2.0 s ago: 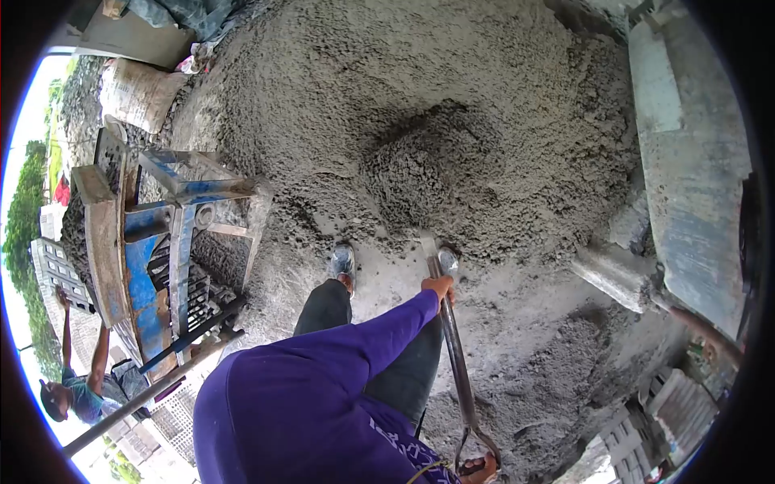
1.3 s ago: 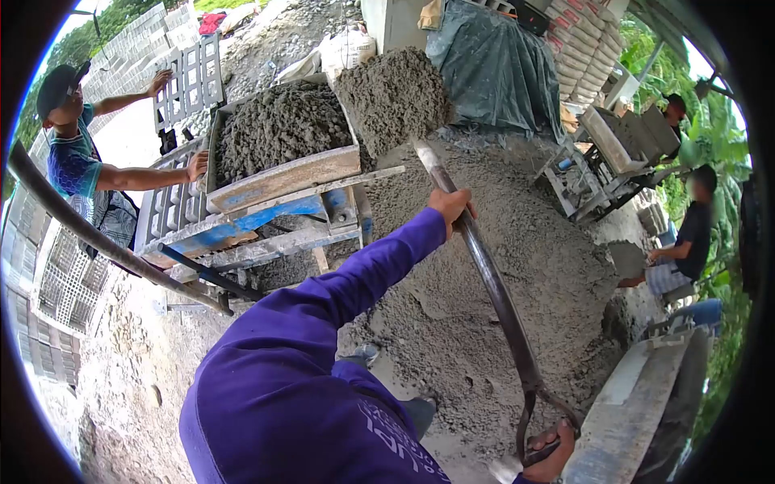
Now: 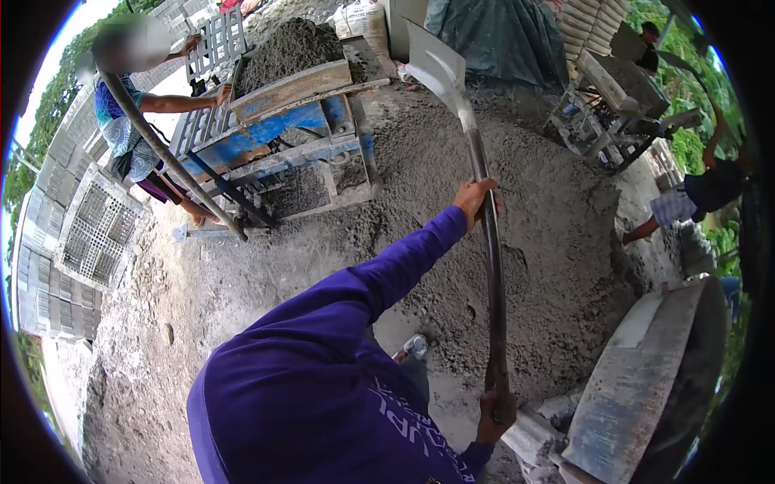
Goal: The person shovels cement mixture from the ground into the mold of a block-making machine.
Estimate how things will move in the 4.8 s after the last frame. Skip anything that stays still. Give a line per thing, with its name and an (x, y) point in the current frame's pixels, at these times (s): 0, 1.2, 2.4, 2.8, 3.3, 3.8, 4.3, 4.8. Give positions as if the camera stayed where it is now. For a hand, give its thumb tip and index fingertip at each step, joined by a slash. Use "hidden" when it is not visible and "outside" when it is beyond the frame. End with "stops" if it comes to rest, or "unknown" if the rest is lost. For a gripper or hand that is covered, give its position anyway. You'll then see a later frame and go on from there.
metal shovel with D-handle: (488, 212) (469, 313) (488, 300) stops
left hand: (494, 179)/(492, 186) (195, 410)/(198, 411) (261, 418)/(269, 392) (275, 408)/(283, 373) (284, 410)/(296, 376) stops
right hand: (486, 395)/(496, 394) (511, 302)/(536, 281) (541, 284)/(557, 265) (547, 281)/(561, 261) (544, 277)/(559, 259) (543, 280)/(558, 261) (547, 274)/(560, 256) (545, 274)/(560, 258)

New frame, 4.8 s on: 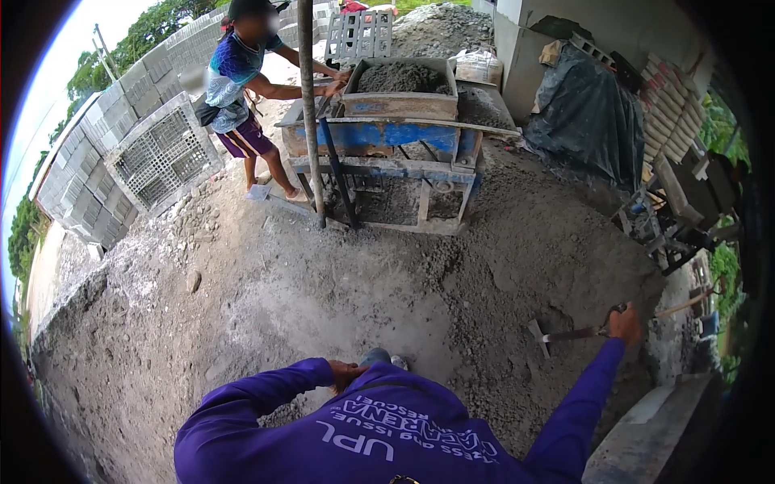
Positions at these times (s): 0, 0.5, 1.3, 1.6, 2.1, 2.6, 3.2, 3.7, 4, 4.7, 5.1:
left hand: (342, 400)/(372, 367) (341, 399)/(368, 368) (343, 404)/(373, 369) (345, 401)/(371, 367) (347, 386)/(364, 358) (90, 397)/(131, 117) unknown
right hand: (622, 315)/(632, 306) (621, 316)/(631, 305) (621, 315)/(631, 306) (621, 315)/(631, 305) (623, 308)/(634, 297) (681, 416)/(712, 216) unknown

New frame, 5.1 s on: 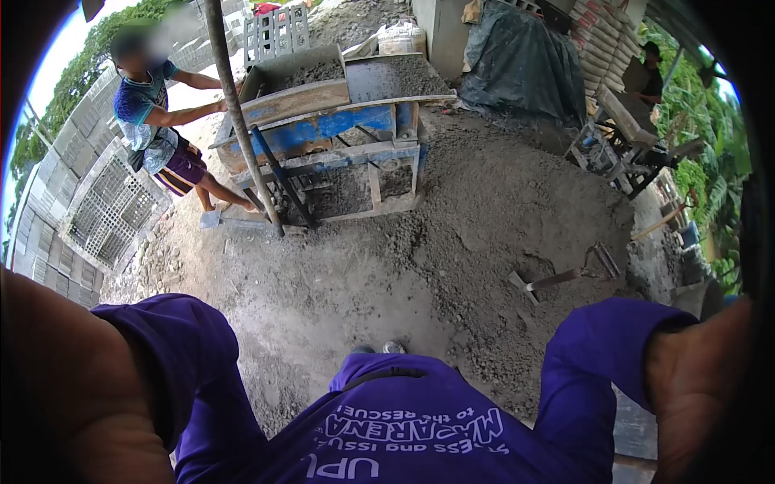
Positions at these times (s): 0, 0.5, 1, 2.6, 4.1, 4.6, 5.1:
metal shovel with D-handle: (557, 278) (557, 278) (557, 278) (557, 278) (548, 289) stops

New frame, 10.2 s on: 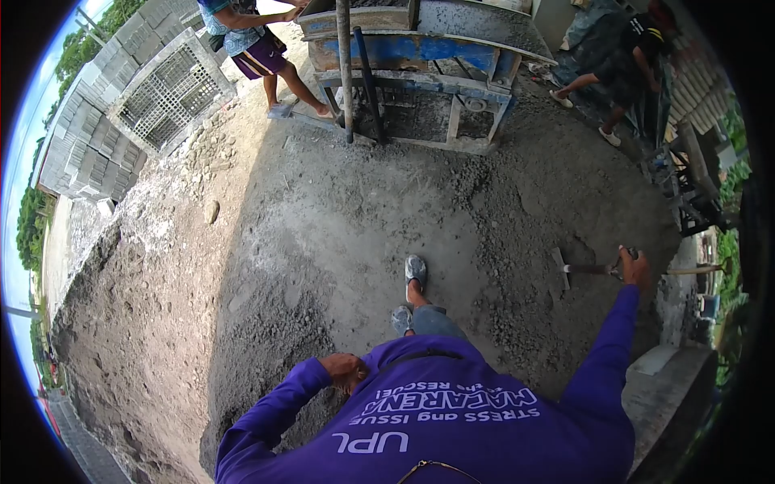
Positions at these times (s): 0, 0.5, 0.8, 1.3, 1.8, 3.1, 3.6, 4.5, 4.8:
metal shovel with D-handle: (589, 269) (587, 268) (587, 269) (586, 270) (585, 270) (614, 224) (625, 224) stops
left hand: (361, 390)/(359, 380) (359, 392)/(359, 379) (358, 388)/(358, 376) (358, 392)/(356, 379) (358, 390)/(358, 376) (423, 271)/(424, 263) (447, 232)/(451, 226) (438, 222)/(443, 216) (440, 222)/(445, 218)
right hand: (623, 249)/(640, 252) (621, 250)/(637, 254) (621, 250)/(638, 254) (619, 251)/(636, 255) (617, 252)/(635, 255) (641, 213)/(652, 221) stops

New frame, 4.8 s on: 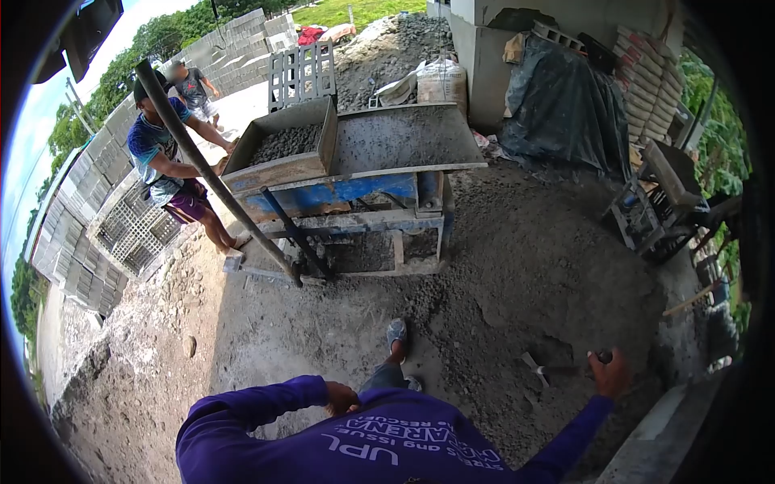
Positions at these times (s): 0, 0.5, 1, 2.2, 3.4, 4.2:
metal shovel with D-handle: (564, 370) (563, 371) (562, 370) (552, 374) (557, 370) (549, 365)
left hand: (340, 422)/(351, 411) (341, 423)/(350, 413) (340, 423)/(349, 414) (339, 427)/(348, 415) (335, 422)/(345, 414) (333, 405)/(343, 395)
right hand: (596, 356)/(612, 358) (594, 359)/(611, 358) (596, 355)/(613, 357) (591, 356)/(606, 360) (593, 357)/(606, 361) (575, 360)/(595, 360)

